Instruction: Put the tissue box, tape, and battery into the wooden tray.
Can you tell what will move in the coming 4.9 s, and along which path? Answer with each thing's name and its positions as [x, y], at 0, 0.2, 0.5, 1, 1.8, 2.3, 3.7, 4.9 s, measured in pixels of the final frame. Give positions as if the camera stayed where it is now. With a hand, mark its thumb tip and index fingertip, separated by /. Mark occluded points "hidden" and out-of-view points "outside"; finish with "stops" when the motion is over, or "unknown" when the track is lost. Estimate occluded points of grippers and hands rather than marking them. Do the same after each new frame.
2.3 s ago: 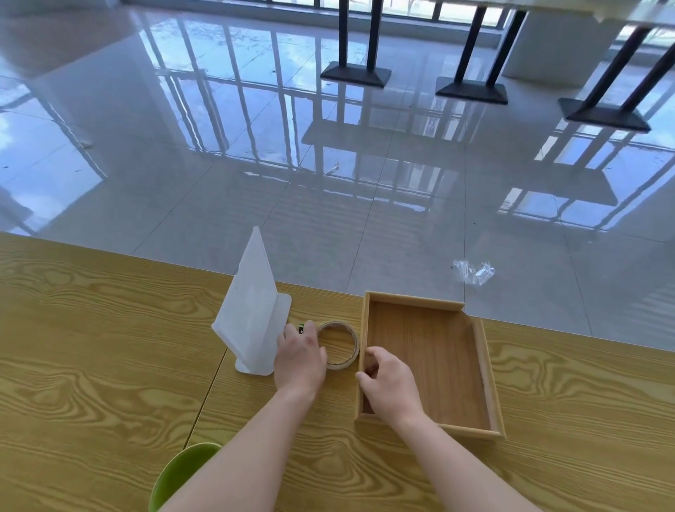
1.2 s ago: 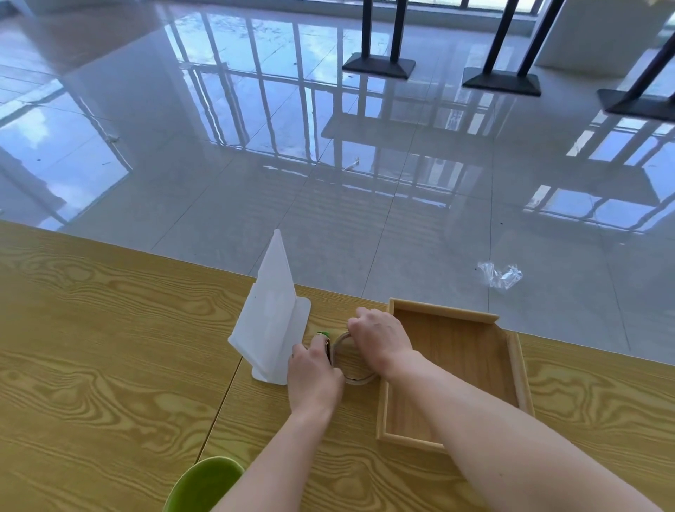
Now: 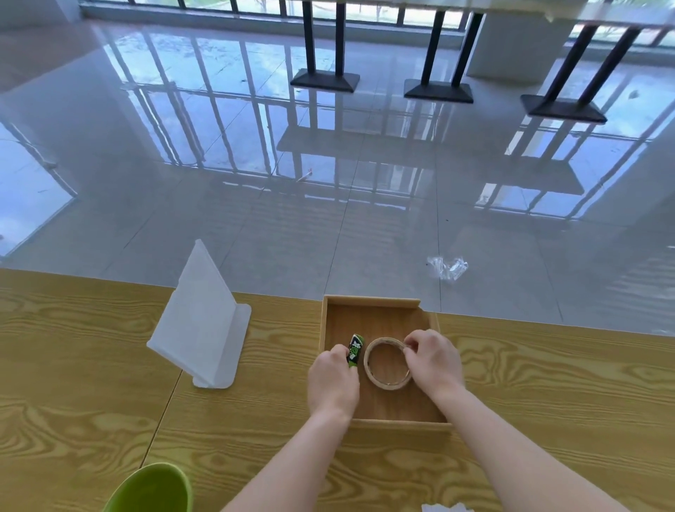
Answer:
black and green battery: [354, 352] [339, 358] [339, 358] [339, 358] [339, 358] [339, 358] [262, 332] [264, 344]
roll of tape: [388, 363] [377, 365] [377, 365] [377, 365] [377, 365] [377, 365] [293, 342] [299, 343]
wooden tray: [384, 362] [384, 362] [382, 362] [362, 356] [310, 346] [301, 346] stops
left hand: [352, 362]/[346, 346] [339, 367]/[335, 354] [326, 380]/[316, 351] [296, 375]/[294, 346] [260, 378]/[244, 356] [253, 384]/[228, 366] [275, 339]/[273, 338] [280, 402]/[262, 386]
right hand: [408, 343]/[406, 338] [428, 346]/[427, 334] [432, 365]/[445, 349] [416, 368]/[423, 355] [359, 354]/[371, 341] [350, 353]/[364, 337] [307, 359]/[310, 356] [353, 365]/[364, 349]

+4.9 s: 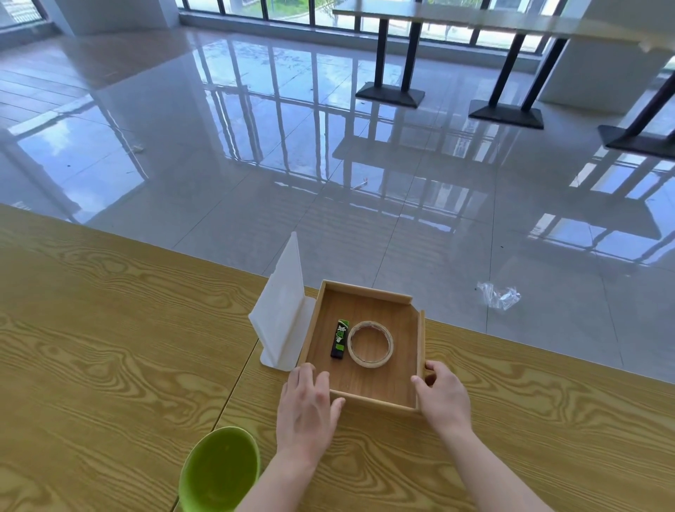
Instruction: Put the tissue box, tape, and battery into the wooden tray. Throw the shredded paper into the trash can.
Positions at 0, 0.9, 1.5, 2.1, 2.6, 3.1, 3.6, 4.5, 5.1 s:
left hand: [345, 395]/[328, 376] [338, 393]/[326, 369] [323, 377]/[322, 380] [327, 383]/[326, 378] [321, 402]/[321, 398] [318, 407]/[321, 399] [313, 403]/[315, 377] [418, 511]/[410, 470] outside
right hand: [415, 374]/[426, 360] [413, 377]/[424, 365] [413, 365]/[423, 355] [412, 365]/[422, 357] [412, 380]/[421, 370] [411, 383]/[423, 372] [419, 381]/[430, 367] outside/[518, 498] outside

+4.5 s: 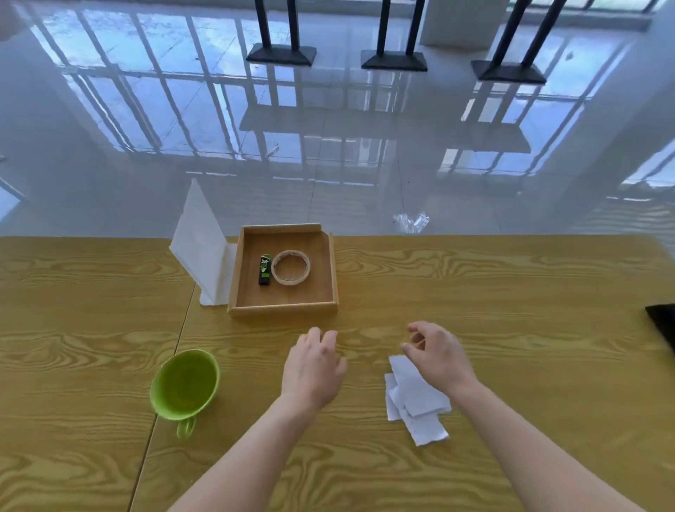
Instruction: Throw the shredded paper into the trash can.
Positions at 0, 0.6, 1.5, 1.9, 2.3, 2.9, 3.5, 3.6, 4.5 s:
folded white paper scrap: [419, 389] [419, 389] [439, 375] [462, 366] [487, 370] [593, 438] outside outside outside
paper scrap with writing: [424, 425] [424, 425] [435, 416] [432, 388] [444, 388] [528, 417] outside outside outside
left hand: [342, 353]/[334, 333] [415, 400]/[391, 387] [423, 401]/[416, 398] [417, 394]/[422, 402] [426, 386]/[434, 394] [508, 402]/[513, 412] outside outside outside
right hand: [403, 341]/[407, 325] [422, 394]/[446, 374] [455, 387]/[448, 374] [469, 381]/[462, 373] [494, 384]/[486, 385] [587, 453]/[592, 478] outside outside outside

